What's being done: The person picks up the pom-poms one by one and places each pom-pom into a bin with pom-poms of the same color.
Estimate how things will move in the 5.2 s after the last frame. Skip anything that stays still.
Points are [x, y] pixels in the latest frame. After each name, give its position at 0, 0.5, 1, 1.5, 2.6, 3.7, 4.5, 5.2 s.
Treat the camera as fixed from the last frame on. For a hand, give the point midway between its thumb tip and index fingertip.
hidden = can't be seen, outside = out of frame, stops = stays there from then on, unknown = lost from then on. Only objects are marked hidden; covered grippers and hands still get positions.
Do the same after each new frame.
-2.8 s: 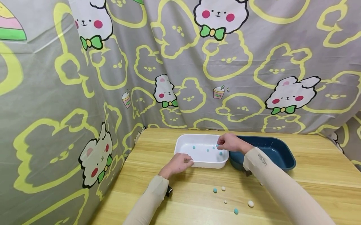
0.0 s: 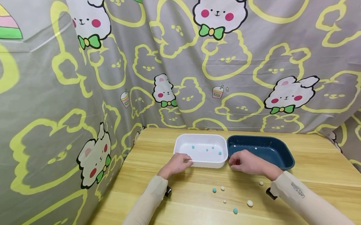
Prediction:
teal pom-pom: [235, 211] [235, 211] [235, 211] [234, 210] [234, 195] [230, 170] [223, 155] [217, 147]
right hand: [231, 168] [235, 192] [236, 213] [234, 213] [235, 199] [231, 174] [224, 159] [218, 151]

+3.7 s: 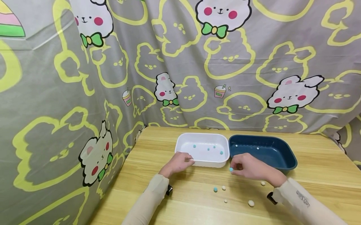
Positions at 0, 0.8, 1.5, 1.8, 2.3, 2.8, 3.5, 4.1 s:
teal pom-pom: [231, 170] [225, 154] [219, 146] [217, 144] stops
right hand: [232, 174] [226, 159] [220, 150] [218, 148] [215, 146] stops

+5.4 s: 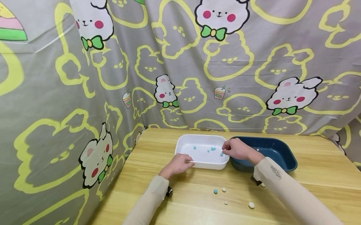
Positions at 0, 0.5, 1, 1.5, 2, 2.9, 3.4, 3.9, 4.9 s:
teal pom-pom: [215, 191] [215, 191] [215, 191] [215, 191] [215, 191] [215, 191] [215, 191] [215, 189] [217, 172]
right hand: [224, 153] [224, 167] [222, 181] [217, 189] [216, 193] [217, 192] [215, 193] [217, 192] [218, 175]

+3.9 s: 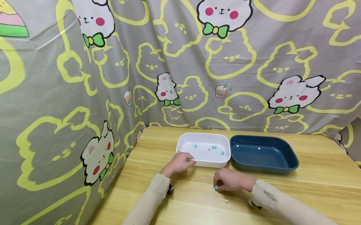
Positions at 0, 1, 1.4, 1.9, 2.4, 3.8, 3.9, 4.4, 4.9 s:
teal pom-pom: [217, 187] [218, 170] [220, 162] [219, 154] [216, 147] [208, 143] [207, 142] [205, 142] [198, 148]
right hand: [218, 190] [219, 174] [220, 165] [219, 157] [217, 151] [208, 145] stops

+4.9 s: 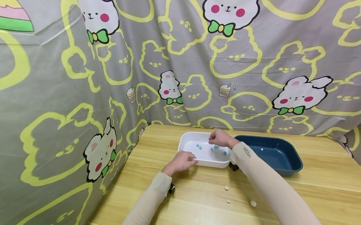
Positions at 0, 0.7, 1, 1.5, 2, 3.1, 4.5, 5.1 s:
white pom-pom: [226, 188] [226, 188] [226, 188] [226, 188] [226, 188] [229, 186] [244, 155] [244, 153]
left hand: [198, 163] [198, 164] [202, 159] [221, 180] [229, 190] [231, 189] [247, 157] [247, 155]
right hand: [210, 143] [216, 146] [232, 150] [267, 163] [278, 172] stops

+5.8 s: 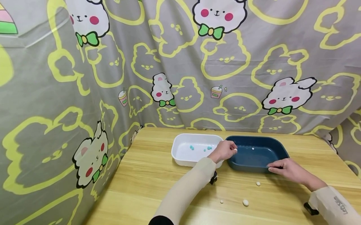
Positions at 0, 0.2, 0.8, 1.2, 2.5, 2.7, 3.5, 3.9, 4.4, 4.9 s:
small white pom-pom: [221, 202] [221, 202] [221, 202] [221, 202] [221, 202] [221, 202] [223, 202] [227, 198] [233, 182] [232, 171]
left hand: [239, 151] [238, 151] [238, 150] [238, 150] [226, 208] [225, 207] [224, 207] [228, 202] [235, 186] [235, 174]

